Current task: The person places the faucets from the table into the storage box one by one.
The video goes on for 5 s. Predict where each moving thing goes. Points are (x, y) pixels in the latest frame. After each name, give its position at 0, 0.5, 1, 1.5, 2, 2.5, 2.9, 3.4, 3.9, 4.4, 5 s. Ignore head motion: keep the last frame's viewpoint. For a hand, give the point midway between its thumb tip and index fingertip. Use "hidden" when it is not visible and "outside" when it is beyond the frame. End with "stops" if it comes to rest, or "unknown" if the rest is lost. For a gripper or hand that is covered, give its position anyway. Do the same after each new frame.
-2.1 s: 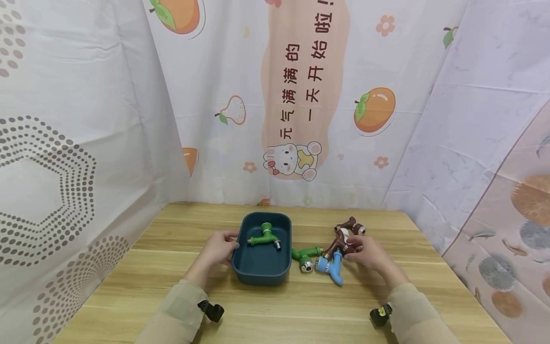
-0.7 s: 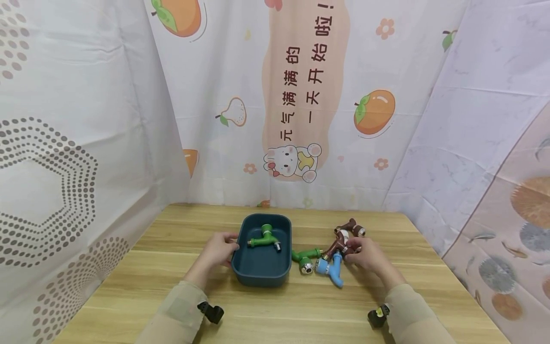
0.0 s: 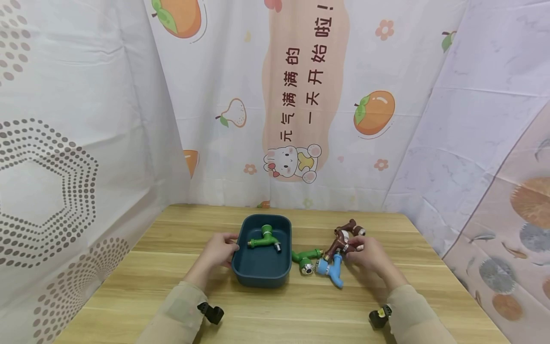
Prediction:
brown faucet with brass tip: (339, 244) (339, 240) (341, 236) (340, 234) (338, 231) (334, 230) (330, 228) (324, 227) (317, 225) (310, 225) (299, 226)
right hand: (348, 253) (348, 248) (349, 244) (349, 242) (348, 240) (343, 238) (338, 235) (332, 233) (324, 231) (317, 230) (307, 229)

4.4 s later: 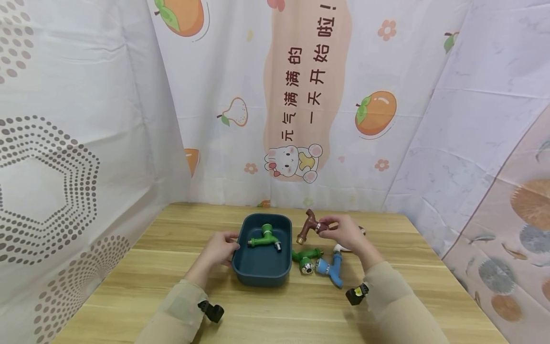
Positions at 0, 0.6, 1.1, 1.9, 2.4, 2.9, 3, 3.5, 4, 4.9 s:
brown faucet with brass tip: (310, 225) (300, 225) (290, 227) (276, 230) (267, 236) (264, 240) (263, 241) (259, 247) (257, 255) (256, 259)
right hand: (318, 229) (307, 229) (296, 231) (282, 232) (274, 238) (271, 243) (270, 244) (266, 249) (264, 250) (266, 245)

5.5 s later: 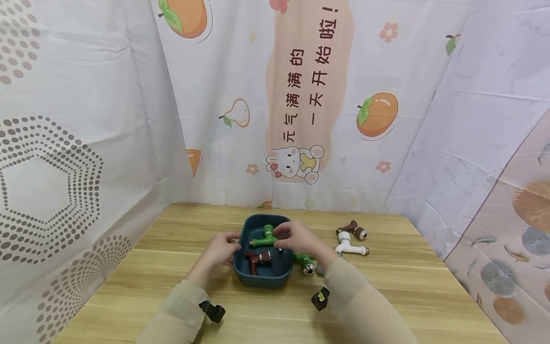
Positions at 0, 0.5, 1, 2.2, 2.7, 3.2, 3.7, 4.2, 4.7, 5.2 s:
right hand: (271, 241) (278, 236) (290, 232) (319, 231) (330, 230) (341, 230) (348, 232) (354, 235) (360, 239) (360, 244)

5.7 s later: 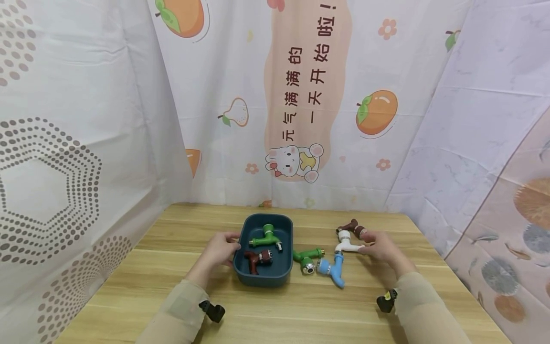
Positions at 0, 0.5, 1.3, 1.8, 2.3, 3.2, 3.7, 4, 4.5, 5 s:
white faucet: (347, 245) (348, 244) (347, 244) (349, 242) (350, 241) (348, 233) (347, 231) (345, 230) (342, 229) (338, 228)
right hand: (360, 247) (359, 250) (359, 252) (360, 252) (361, 252) (359, 245) (359, 240) (358, 240) (354, 238) (351, 236)

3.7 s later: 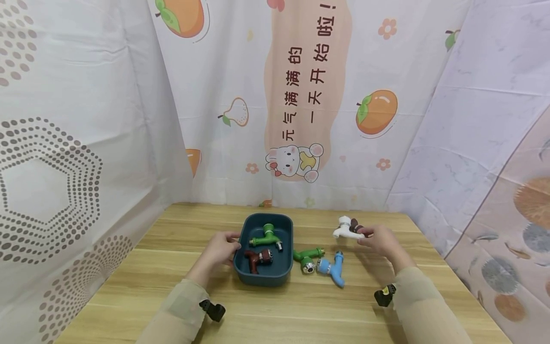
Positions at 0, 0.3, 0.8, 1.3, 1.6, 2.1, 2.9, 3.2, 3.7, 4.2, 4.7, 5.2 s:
white faucet: (346, 230) (345, 230) (342, 228) (338, 227) (336, 226) (332, 225) (323, 223) (321, 222) (313, 222) (305, 222) (298, 223) (289, 223)
right hand: (359, 240) (358, 239) (354, 238) (351, 236) (347, 235) (342, 234) (335, 232) (331, 232) (324, 230) (315, 229) (308, 230) (299, 229)

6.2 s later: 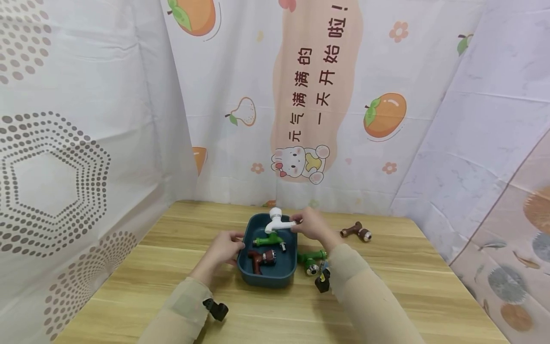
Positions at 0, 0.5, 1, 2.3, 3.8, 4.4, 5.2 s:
white faucet: (278, 223) (272, 224) (270, 224) (269, 233) stops
right hand: (288, 228) (282, 228) (280, 228) (278, 226) (287, 218) (300, 217) (313, 219)

